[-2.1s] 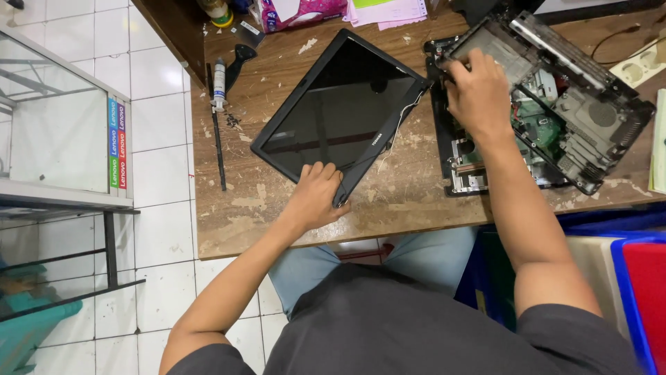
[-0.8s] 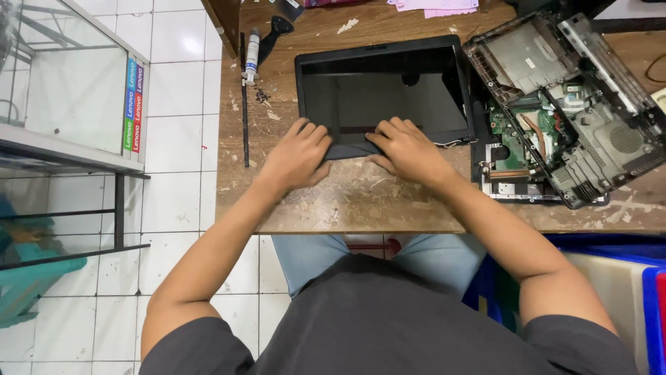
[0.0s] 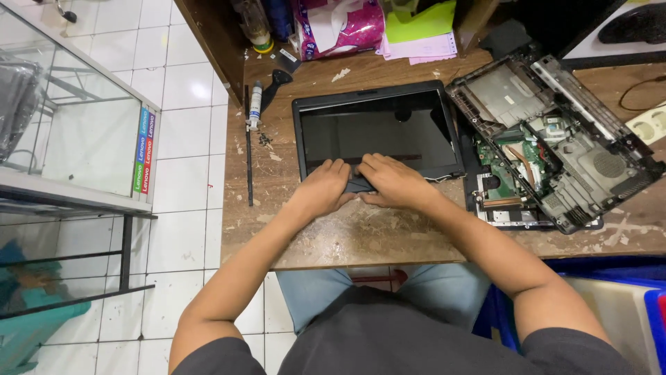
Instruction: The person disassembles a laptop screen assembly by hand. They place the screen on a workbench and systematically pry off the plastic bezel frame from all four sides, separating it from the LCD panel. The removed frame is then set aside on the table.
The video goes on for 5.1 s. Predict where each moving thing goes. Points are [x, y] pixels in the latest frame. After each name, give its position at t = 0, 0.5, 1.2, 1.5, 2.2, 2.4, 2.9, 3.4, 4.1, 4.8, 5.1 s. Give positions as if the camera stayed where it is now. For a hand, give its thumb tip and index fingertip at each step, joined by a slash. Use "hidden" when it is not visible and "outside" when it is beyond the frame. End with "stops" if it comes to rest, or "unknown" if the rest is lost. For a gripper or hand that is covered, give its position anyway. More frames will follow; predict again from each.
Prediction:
black plastic screen bezel: [377, 136] [376, 134] [377, 135] [374, 132] [372, 134] [372, 132] [368, 127] [367, 128] [365, 123] [368, 131] [369, 130]
left hand: [352, 198]/[345, 175] [353, 198]/[346, 181] [354, 195]/[347, 178] [353, 194]/[349, 173] [346, 192]/[338, 183] [334, 186]/[327, 176] [352, 190]/[351, 161] [388, 193]/[386, 172] [384, 192]/[384, 170] [403, 205]/[407, 176] [422, 209]/[418, 174]
right hand: [364, 197]/[367, 177] [366, 193]/[370, 177] [401, 193]/[404, 170] [412, 190]/[423, 169] [426, 191]/[427, 177] [418, 198]/[416, 183] [407, 194]/[403, 177] [437, 167]/[423, 161] [430, 204]/[431, 181] [430, 209]/[430, 183] [442, 199]/[432, 175]

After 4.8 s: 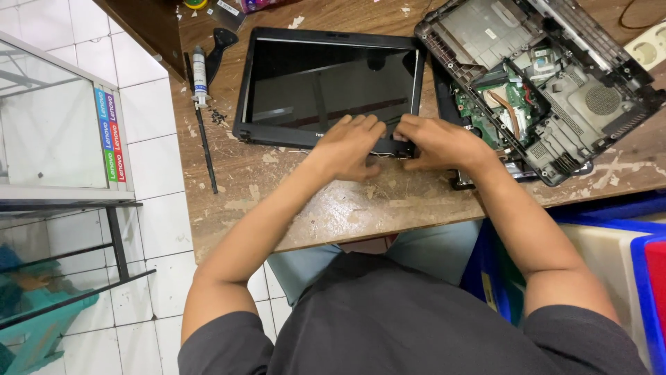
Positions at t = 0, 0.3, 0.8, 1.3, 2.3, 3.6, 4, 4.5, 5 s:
black plastic screen bezel: [330, 91] [330, 89] [330, 82] [332, 83] [333, 82] [320, 83] [283, 34] [337, 48] [325, 48]
left hand: [377, 170]/[379, 138] [399, 172]/[391, 133] [383, 177]/[386, 141] [381, 186]/[372, 151] [373, 183]/[370, 153] [282, 119]/[268, 116] [199, 61]/[147, 40] [199, 87]/[227, 71] [204, 84]/[235, 90]
right hand: [408, 170]/[405, 142] [419, 159]/[405, 133] [402, 165]/[397, 146] [393, 176]/[386, 154] [391, 175]/[383, 156] [389, 163]/[397, 144] [429, 133]/[432, 114] outside/[496, 28] [441, 25]/outside

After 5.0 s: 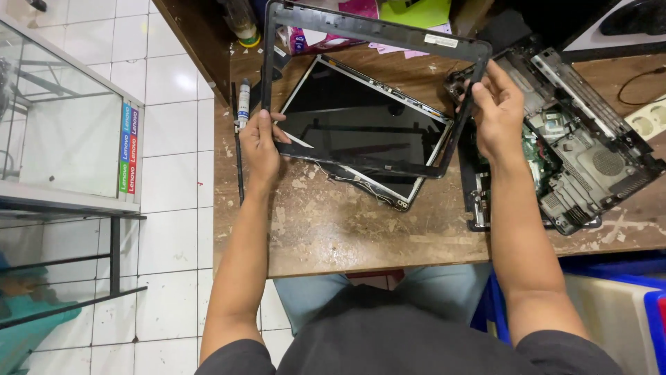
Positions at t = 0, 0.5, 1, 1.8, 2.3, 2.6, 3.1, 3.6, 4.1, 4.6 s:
black plastic screen bezel: [373, 92] [378, 93] [379, 92] [382, 93] [381, 94] [379, 90] [524, 113] [560, 134] stops
left hand: [262, 110]/[286, 118] [268, 116]/[298, 119] [266, 116]/[299, 120] [269, 116]/[300, 121] [272, 116]/[299, 120] [276, 116]/[298, 114] [307, 122]/[321, 125] [321, 128]/[327, 130] [345, 149]/[349, 150] [350, 155]/[354, 156]
right hand: [475, 84]/[479, 59] [464, 99]/[477, 67] [466, 98]/[472, 71] [482, 89]/[477, 69] [481, 90]/[476, 70] [498, 88]/[477, 73] [634, 158]/[622, 141] [645, 193]/[662, 175] [632, 225]/[651, 215] [544, 255]/[543, 249]

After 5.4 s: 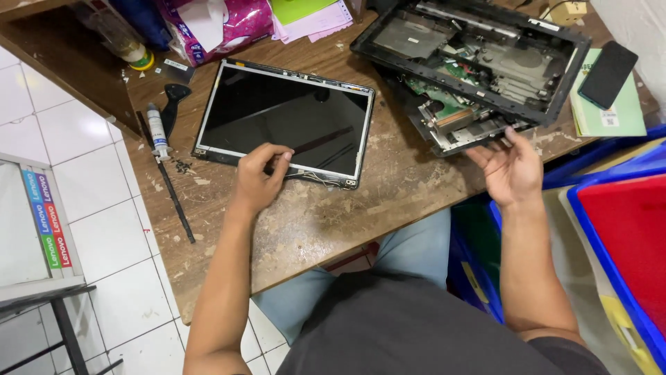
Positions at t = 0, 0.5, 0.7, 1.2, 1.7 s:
black plastic screen bezel: [470, 54] [477, 36] [477, 32] [483, 24] [483, 23]
laptop bottom case shell: [468, 58] [475, 45] [475, 41] [481, 34] [481, 33]
laptop chassis with green motherboard: [450, 104] [466, 92] [472, 91] [475, 79] [473, 71]
left hand: [290, 154]/[294, 155] [385, 152]/[386, 145] [403, 129]/[411, 103] [413, 128]/[415, 110] [439, 123]/[429, 82]
right hand: [511, 130]/[497, 131] [530, 107]/[516, 104] [536, 100]/[527, 104] [553, 82]/[535, 80] [564, 69]/[528, 68]

